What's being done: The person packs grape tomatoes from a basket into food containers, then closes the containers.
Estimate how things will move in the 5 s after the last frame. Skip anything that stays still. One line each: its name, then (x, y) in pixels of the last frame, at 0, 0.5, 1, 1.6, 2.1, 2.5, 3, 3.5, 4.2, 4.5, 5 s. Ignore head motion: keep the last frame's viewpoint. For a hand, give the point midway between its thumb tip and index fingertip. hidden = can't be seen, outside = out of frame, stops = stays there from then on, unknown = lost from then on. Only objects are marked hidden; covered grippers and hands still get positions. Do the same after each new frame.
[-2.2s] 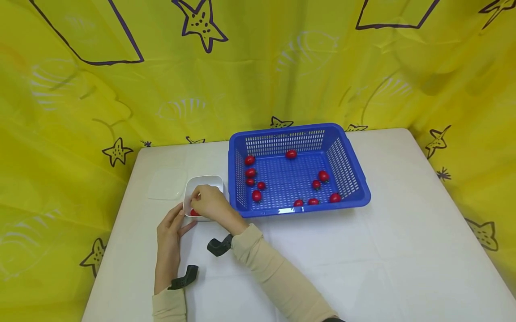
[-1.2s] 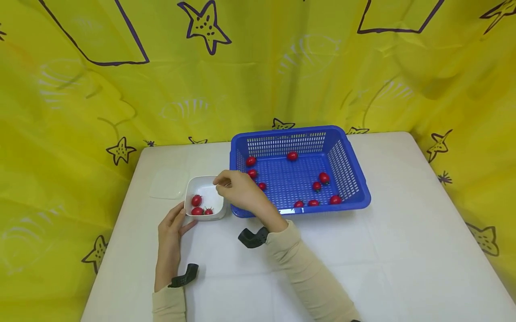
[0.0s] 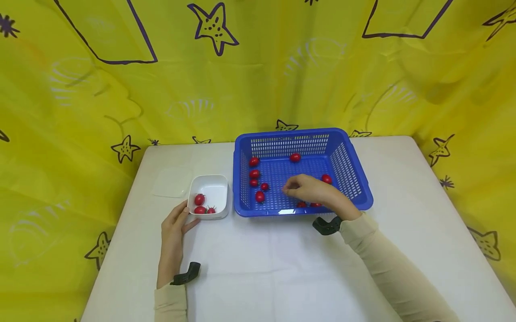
small red grape tomato: (302, 205) (302, 205) (302, 205) (300, 203) (297, 197) (290, 191) (275, 185) (255, 178) (223, 181) (213, 187) (208, 199)
right hand: (288, 194) (297, 200) (301, 205) (304, 206) (301, 199) (294, 193) (278, 187) (258, 179) (225, 182) (214, 187) (210, 198)

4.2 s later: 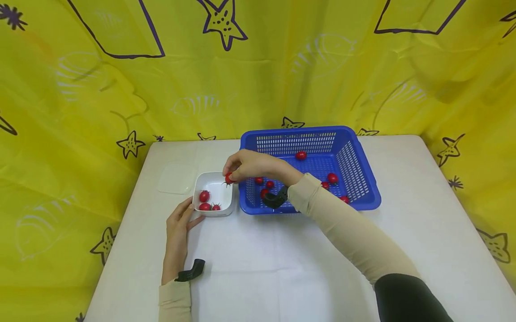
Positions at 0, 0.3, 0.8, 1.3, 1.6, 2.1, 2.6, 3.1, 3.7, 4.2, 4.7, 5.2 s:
small red grape tomato: (229, 178) (219, 184) (214, 196) stops
right hand: (231, 179) (220, 184) (216, 195) (213, 192) (214, 195) (217, 195) (218, 195) (217, 194) (224, 182) (238, 164) (255, 159) (263, 161)

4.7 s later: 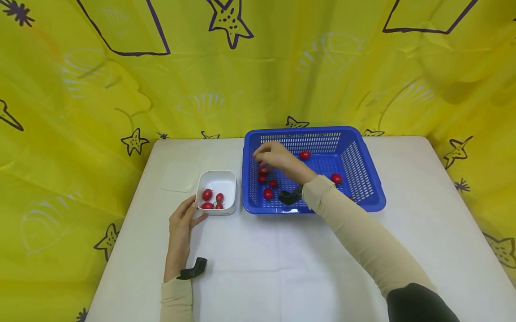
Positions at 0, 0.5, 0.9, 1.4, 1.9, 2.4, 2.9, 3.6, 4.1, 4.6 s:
red grape tomato: (264, 172) (264, 172) (264, 172) (264, 172) (262, 170) (262, 162) (258, 156) (236, 153) (220, 159) (211, 168)
right hand: (259, 158) (267, 161) (270, 164) (267, 171) (266, 173) (268, 166) (262, 157) (240, 152) (224, 159) (215, 169)

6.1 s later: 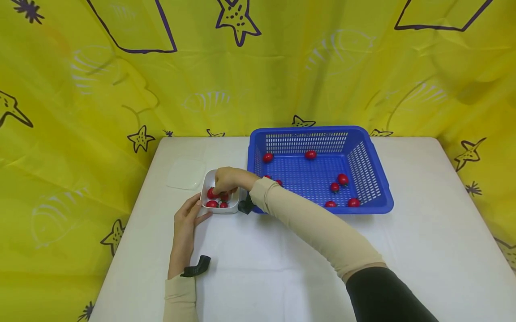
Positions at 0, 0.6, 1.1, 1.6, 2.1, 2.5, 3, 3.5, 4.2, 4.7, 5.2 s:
right hand: (220, 195) (219, 194) (218, 192) (222, 182) (234, 175) (248, 171) (274, 172) (301, 174) (332, 178) (345, 190) (350, 199)

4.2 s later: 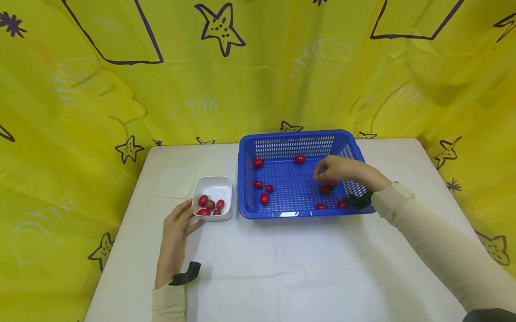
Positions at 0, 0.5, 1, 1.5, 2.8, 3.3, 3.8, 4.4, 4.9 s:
red grape tomato: (342, 204) (342, 204) (342, 204) (340, 203) (321, 187) (304, 186) (275, 189) (241, 195) (218, 202)
right hand: (320, 180) (333, 192) (339, 200) (343, 208) (321, 192) (303, 191) (274, 191) (241, 198) (218, 204)

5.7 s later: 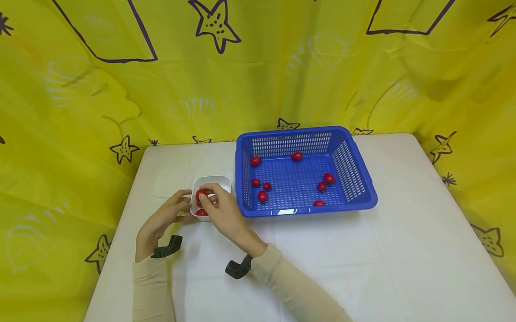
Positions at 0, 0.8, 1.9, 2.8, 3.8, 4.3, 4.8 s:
red grape tomato: (202, 194) (205, 183) (203, 188) stops
right hand: (203, 192) (207, 178) (206, 186) (202, 184) (241, 173) (265, 184) (297, 194)

